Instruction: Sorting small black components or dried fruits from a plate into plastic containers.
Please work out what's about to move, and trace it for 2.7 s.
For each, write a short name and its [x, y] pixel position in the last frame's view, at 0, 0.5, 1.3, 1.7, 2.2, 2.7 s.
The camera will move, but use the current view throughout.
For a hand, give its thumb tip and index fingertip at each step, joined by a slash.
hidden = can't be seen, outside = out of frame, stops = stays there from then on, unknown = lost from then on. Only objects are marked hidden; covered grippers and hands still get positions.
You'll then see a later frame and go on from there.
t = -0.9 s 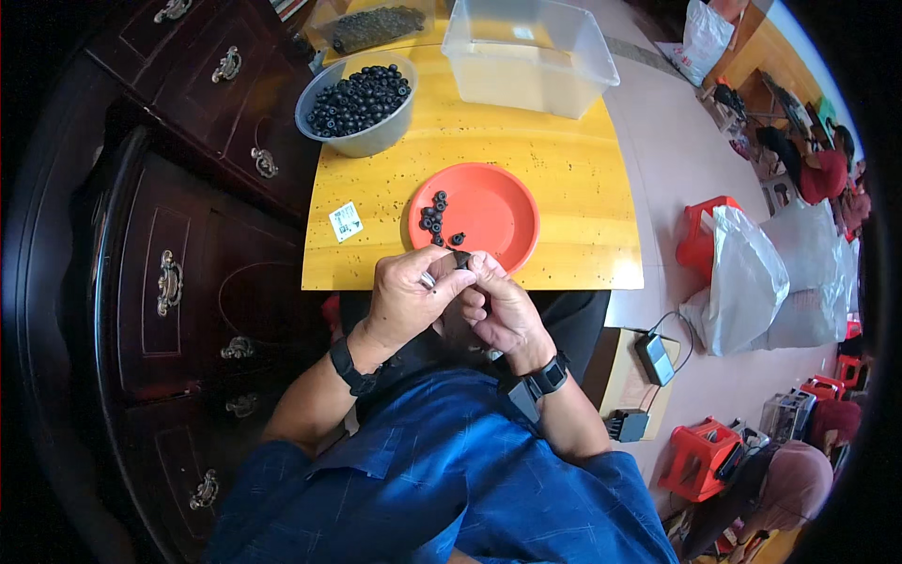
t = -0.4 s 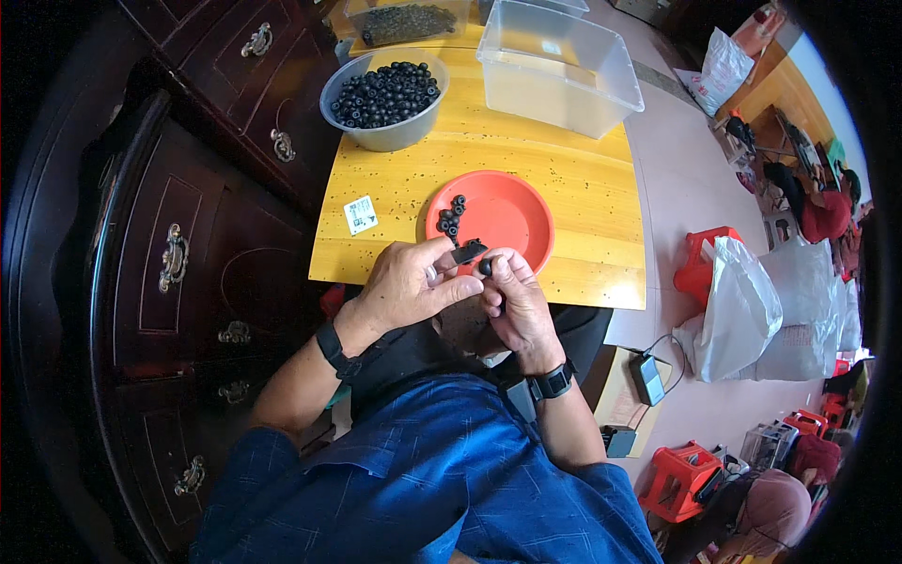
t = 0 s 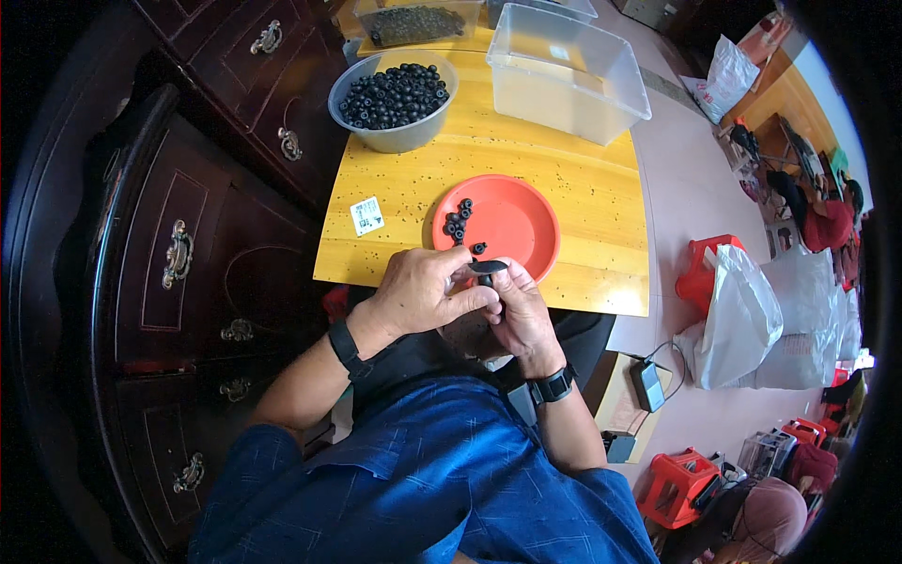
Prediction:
small dark-bladed knife: [481, 268] [484, 278] [460, 188] [493, 270] [493, 271] [466, 252]
left hand: [496, 295]/[475, 271] [486, 294]/[472, 274] [467, 210]/[461, 180] [491, 287]/[498, 262] [488, 279]/[500, 257] [478, 272]/[488, 262]
right hand: [502, 265]/[489, 271] [497, 265]/[489, 272] [520, 245]/[496, 244] [513, 249]/[488, 245] [501, 268]/[488, 256] [506, 269]/[487, 258]

